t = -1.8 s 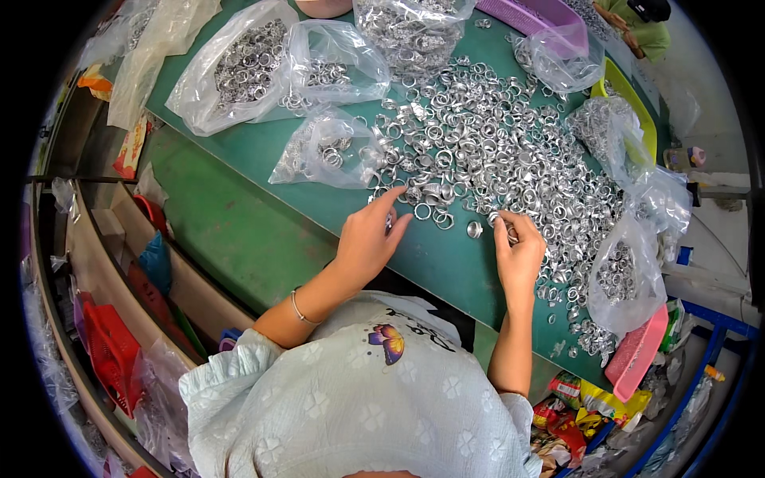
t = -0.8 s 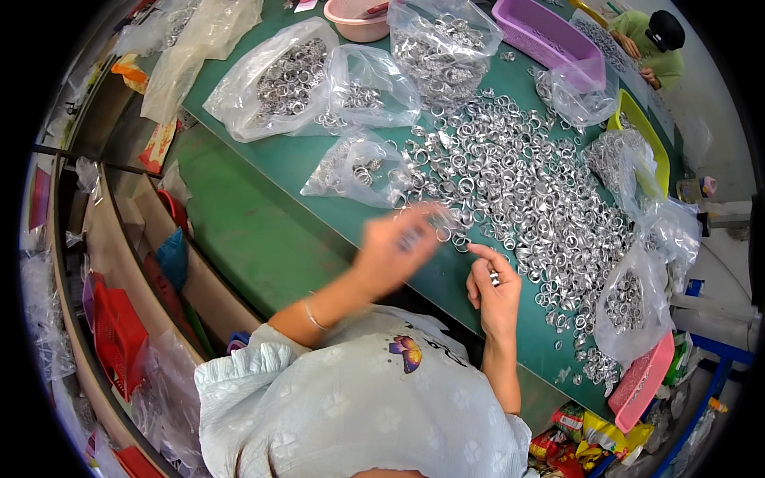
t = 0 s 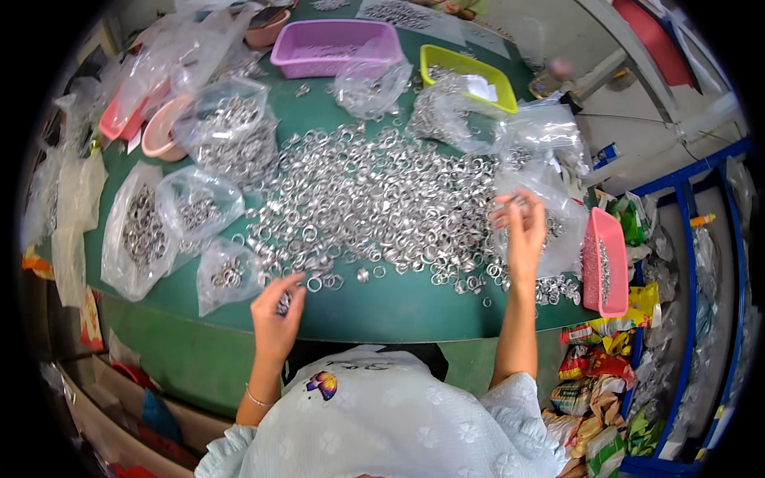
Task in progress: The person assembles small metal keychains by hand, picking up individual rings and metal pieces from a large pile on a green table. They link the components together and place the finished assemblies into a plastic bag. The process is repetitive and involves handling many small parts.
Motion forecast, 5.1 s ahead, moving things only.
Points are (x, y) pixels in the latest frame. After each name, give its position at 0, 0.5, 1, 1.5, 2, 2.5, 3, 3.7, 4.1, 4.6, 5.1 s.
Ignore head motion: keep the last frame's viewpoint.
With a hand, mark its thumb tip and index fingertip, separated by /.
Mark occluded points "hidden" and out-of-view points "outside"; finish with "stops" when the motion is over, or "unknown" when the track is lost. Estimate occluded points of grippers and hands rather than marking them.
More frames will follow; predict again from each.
bunch of silver rings: (283, 304) (319, 307) (325, 304) (326, 312) (328, 312) (325, 317) (346, 312) (351, 317) (349, 314) (341, 318) (342, 312)
interlocked silver rings: hidden hidden hidden hidden hidden (380, 262) (370, 290) (379, 306) (378, 304) (374, 310) (368, 307)
left hand: (301, 293)/(299, 277) (336, 301)/(338, 286) (337, 309)/(343, 286) (336, 318)/(344, 297) (338, 315)/(339, 293) (342, 317)/(344, 300) (368, 309)/(366, 303) (371, 323)/(369, 317) (368, 317)/(365, 306) (361, 317)/(367, 303) (358, 313)/(363, 307)
right hand: (510, 204)/(517, 187) (463, 190)/(465, 170) (373, 275)/(374, 249) (416, 276)/(415, 262) (435, 264)/(434, 255) (388, 264)/(387, 261) (379, 291)/(374, 286) (395, 298)/(381, 305) (391, 300)/(376, 305) (382, 311)/(383, 312) (377, 314)/(383, 311)

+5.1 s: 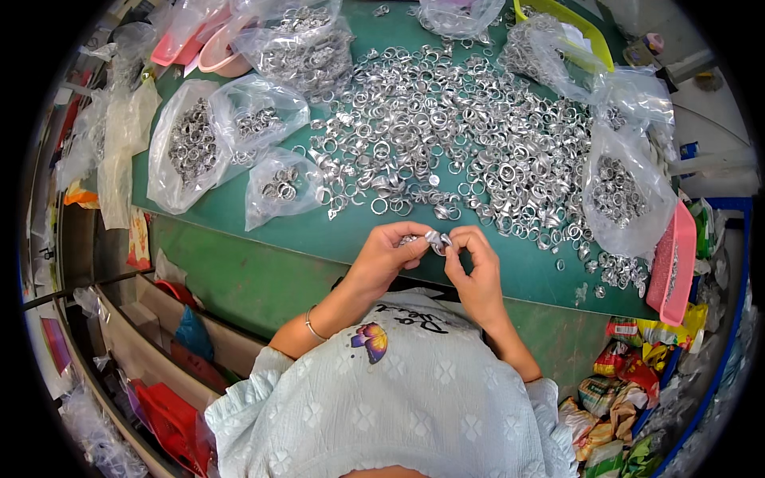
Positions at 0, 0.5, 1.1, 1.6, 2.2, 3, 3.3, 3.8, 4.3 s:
bunch of silver rings: (408, 241) (405, 249) hidden hidden (398, 231) (406, 227) (404, 241) (423, 245) (413, 234)
interlocked silver rings: (438, 241) (440, 244) (436, 256) (433, 253) (421, 224) (422, 221) hidden hidden hidden
interlocked silver rings: hidden hidden hidden hidden hidden (473, 215) (445, 231) (471, 253) hidden
left hand: (426, 246)/(432, 240) (433, 254)/(432, 242) (423, 258)/(425, 248) (420, 245)/(424, 235) (413, 228)/(420, 214) (411, 226)/(421, 211) (424, 239)/(431, 222) (446, 248)/(453, 236) (430, 236)/(443, 214)
right hand: (446, 251)/(453, 248) (447, 251)/(455, 251) (443, 261)/(453, 260) (460, 248)/(463, 247) (475, 199)/(479, 196) (479, 216)/(467, 197) (440, 240)/(437, 218) (466, 257)/(469, 245) (626, 276)/(628, 276)

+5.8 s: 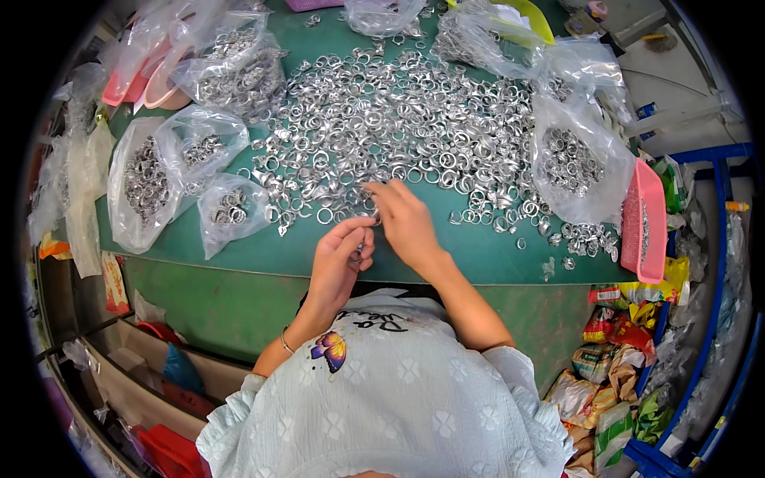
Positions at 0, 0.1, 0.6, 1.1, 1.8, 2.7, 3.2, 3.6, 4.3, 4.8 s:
left hand: (363, 231)/(372, 221) (359, 230)/(368, 218) (387, 247)/(393, 224) (372, 234)/(369, 203) (393, 260)/(408, 251) (388, 257)/(400, 245) (375, 242)/(382, 225) (370, 237)/(378, 223) stops
right hand: (379, 199)/(374, 187) (410, 188)/(398, 179) (399, 192)/(382, 172) (467, 177)/(447, 148) (482, 180)/(468, 159) (466, 169)/(457, 154) (430, 190)/(430, 177) (465, 173)/(462, 182) (595, 92)/(598, 87) (434, 123)/(451, 96)

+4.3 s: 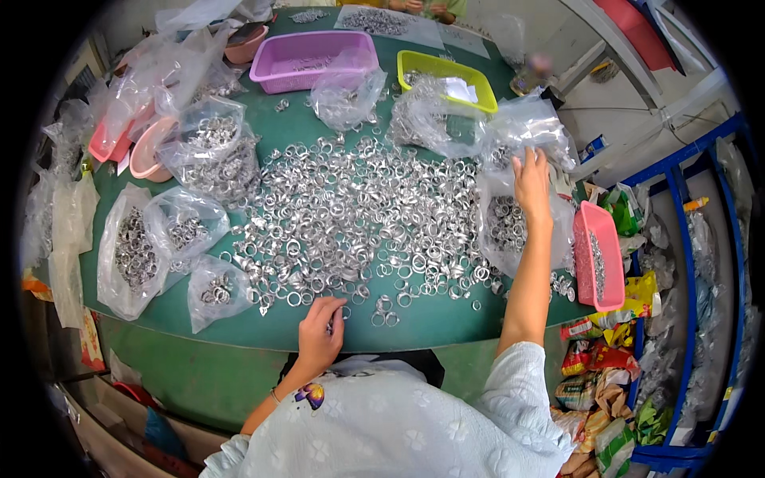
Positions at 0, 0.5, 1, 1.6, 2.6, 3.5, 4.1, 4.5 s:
silver metal ring: hidden hidden hidden (407, 213) (441, 231) hidden hidden hidden
right hand: (530, 155)/(533, 149) (388, 207)/(402, 180) (366, 293)/(372, 260) (409, 215)/(413, 203) (441, 215)/(435, 214) (407, 227)/(413, 222) (418, 219)/(426, 216) (416, 221)/(425, 215)

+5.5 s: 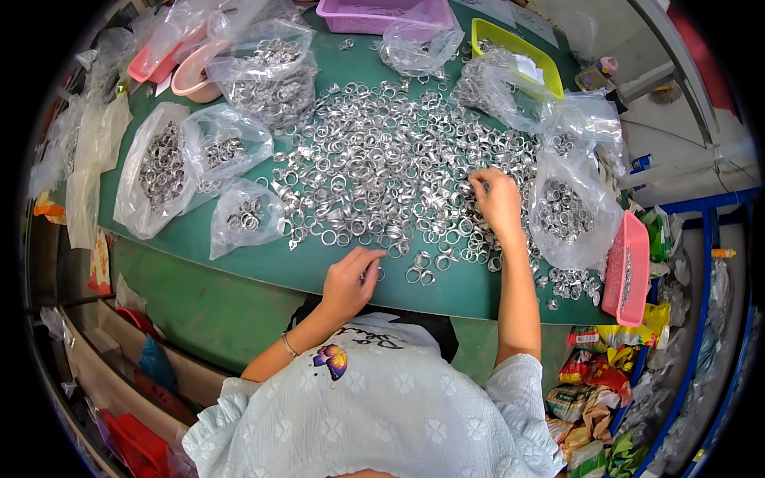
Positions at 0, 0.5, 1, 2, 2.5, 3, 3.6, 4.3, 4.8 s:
bunch of silver rings: (362, 278) (362, 278) (359, 277) (381, 259) (375, 267) (368, 272) hidden hidden hidden
interlocked silver rings: hidden (472, 183) (470, 184) (413, 242) (405, 252) (399, 258) (564, 293) hidden hidden
left hand: (376, 262)/(382, 253) (377, 262)/(383, 252) (375, 260)/(382, 252) (414, 258)/(414, 234) (407, 263)/(410, 238) (403, 268)/(402, 244) (400, 261)/(410, 241) (397, 271)/(400, 264) (393, 262)/(397, 256)
right hand: (473, 184)/(475, 180) (470, 186)/(472, 178) (474, 185)/(476, 182) (428, 244)/(423, 236) (424, 253)/(423, 247) (418, 263)/(418, 258) (557, 286)/(557, 286) (456, 254)/(459, 234) (491, 247)/(494, 236)

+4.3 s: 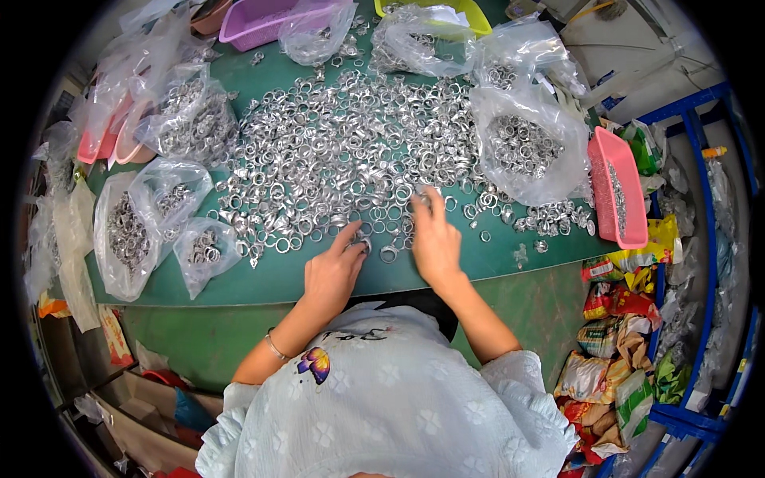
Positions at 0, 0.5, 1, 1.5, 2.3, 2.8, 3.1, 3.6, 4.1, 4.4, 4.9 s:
silver metal ring: hidden hidden hidden hidden hidden hidden hidden hidden (413, 208) (392, 230) (350, 246)
left hand: (361, 258)/(363, 250) (354, 250)/(357, 243) (361, 253)/(362, 243) (381, 260)/(383, 248) (342, 244)/(341, 236) (315, 240)/(317, 230) (306, 241)/(309, 228) (322, 253)/(321, 239) (328, 279)/(320, 263) (337, 260)/(331, 245) (262, 262)/(291, 242)
right hand: (419, 222)/(416, 202) (451, 205)/(451, 193) (422, 197)/(437, 198) (466, 167)/(469, 159) (456, 192)/(460, 191) (430, 234)/(438, 217) (424, 236)/(433, 224) (394, 235)/(396, 220) (416, 215)/(417, 204) (376, 234)/(374, 206) (358, 229)/(332, 232)

